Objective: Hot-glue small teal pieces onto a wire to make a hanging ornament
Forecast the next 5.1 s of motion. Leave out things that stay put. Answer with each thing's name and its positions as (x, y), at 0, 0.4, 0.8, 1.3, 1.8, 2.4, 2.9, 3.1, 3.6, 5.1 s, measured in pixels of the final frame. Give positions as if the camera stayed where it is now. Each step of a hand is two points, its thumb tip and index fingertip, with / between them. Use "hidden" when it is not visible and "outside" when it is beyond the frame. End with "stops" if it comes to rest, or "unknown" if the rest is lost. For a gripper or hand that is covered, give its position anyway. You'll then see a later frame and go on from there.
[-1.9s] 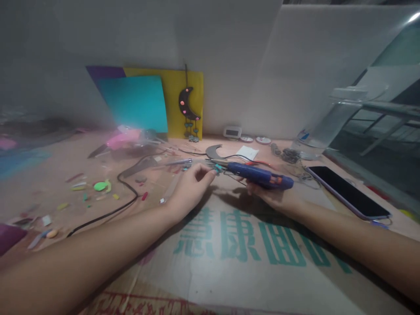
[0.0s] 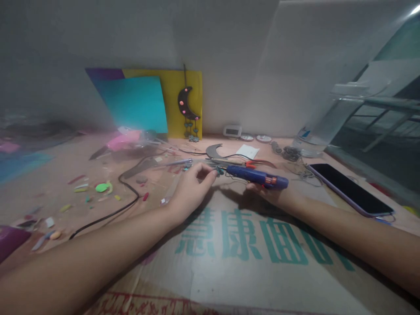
blue hot glue gun: (260, 178) (260, 178) (260, 178) (260, 178) (260, 177) (260, 177) (260, 178) (275, 170) (268, 137) (268, 146)
small teal ornament piece on thin cord: (220, 171) (220, 171) (220, 171) (219, 171) (220, 170) (219, 169) (219, 168) (218, 169) (224, 173) (228, 177)
right hand: (241, 185)/(251, 185) (241, 183)/(251, 184) (242, 183)/(252, 185) (242, 184)/(251, 185) (242, 184)/(250, 184) (242, 184)/(251, 185) (243, 186)/(250, 184) (258, 175)/(255, 174) (266, 140)/(265, 140) (232, 185)/(222, 175)

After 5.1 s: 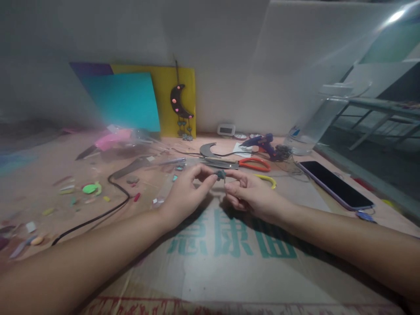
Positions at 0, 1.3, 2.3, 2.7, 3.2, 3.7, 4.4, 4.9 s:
small teal ornament piece on thin cord: (220, 175) (221, 178) (218, 176) (219, 177) (224, 185) stops
left hand: (213, 177)/(212, 179) (218, 180)/(215, 183) (217, 180)/(213, 182) (217, 179)/(214, 182) (222, 186)/(217, 190) (223, 189)/(218, 193) (221, 179)/(218, 184) (218, 183)/(216, 189)
right hand: (223, 183)/(215, 173) (223, 180)/(221, 172) (225, 184)/(220, 178) (226, 185)/(224, 178) (227, 181)/(225, 184) stops

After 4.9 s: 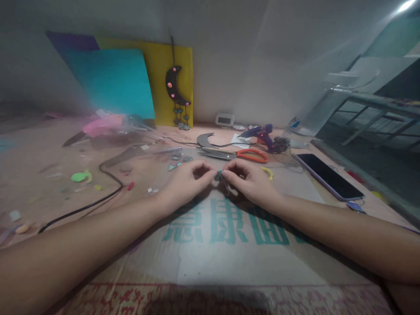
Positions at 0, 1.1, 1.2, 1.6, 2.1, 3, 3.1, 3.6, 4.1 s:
left hand: (216, 172)/(213, 179) (215, 165)/(217, 173) (208, 157)/(213, 163) (210, 161)/(207, 167) (206, 166)/(205, 162) unknown

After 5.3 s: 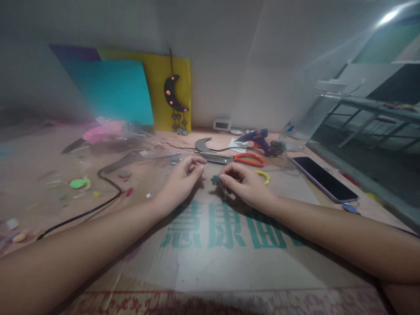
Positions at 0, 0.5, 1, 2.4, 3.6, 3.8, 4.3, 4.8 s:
small teal ornament piece on thin cord: (216, 180) (215, 180) (217, 179) (215, 171) (216, 173) (219, 181) (221, 201) (214, 167)
scissors with red and yellow handles: (232, 160) (232, 160) (232, 160) (232, 160) (234, 163) (232, 162) (222, 158) (223, 155)
left hand: (204, 166)/(204, 166) (207, 166)/(206, 171) (207, 169)/(206, 169) (212, 175)/(209, 178) (216, 175)/(211, 179) (217, 183)/(213, 187) (216, 203)/(213, 207) (214, 171)/(208, 175)
right hand: (220, 175)/(222, 180) (220, 176)/(222, 179) (220, 175)/(223, 179) (219, 175)/(219, 169) (252, 173)/(246, 159) (251, 170)/(247, 164) (241, 163)/(235, 156) (226, 164)/(220, 161)

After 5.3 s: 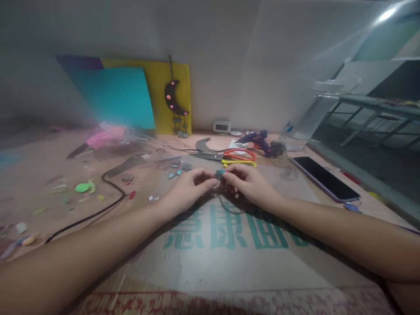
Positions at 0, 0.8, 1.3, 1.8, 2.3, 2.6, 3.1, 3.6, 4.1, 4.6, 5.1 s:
blue hot glue gun: (255, 139) (255, 139) (255, 139) (255, 139) (260, 133) (274, 125) (265, 137) (255, 152) (242, 171) stops
small teal ornament piece on thin cord: (219, 175) (219, 175) (218, 176) (215, 175) (216, 175) (214, 172) (208, 165) stops
left hand: (220, 179)/(216, 181) (214, 172)/(211, 178) (216, 179)/(213, 182) (215, 178)/(210, 179) (214, 177)/(210, 180) (212, 175)/(208, 177) (206, 169)/(203, 171) (203, 167)/(201, 171) (205, 169)/(202, 172) stops
right hand: (222, 173)/(224, 180) (222, 174)/(225, 181) (225, 170)/(225, 180) (262, 148)/(269, 146) (260, 144)/(261, 143) (259, 134)/(261, 142) unknown

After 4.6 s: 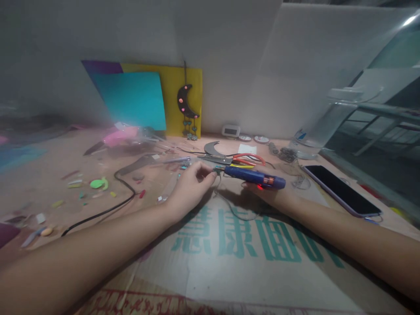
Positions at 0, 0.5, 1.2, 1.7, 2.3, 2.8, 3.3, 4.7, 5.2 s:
blue hot glue gun: (257, 178) (258, 176) (257, 176) (257, 178) (270, 151) (276, 139) (267, 146) stops
small teal ornament piece on thin cord: (219, 170) (219, 170) (217, 168) (217, 169) (216, 167) (218, 170) (219, 172) (227, 179) (226, 179)
left hand: (215, 173)/(212, 176) (215, 174)/(212, 176) (215, 173)/(211, 175) (215, 174)/(212, 176) (214, 171)/(210, 175) (215, 174)/(211, 176) (216, 175)/(212, 177) (224, 181)/(219, 184) (224, 181)/(219, 185)

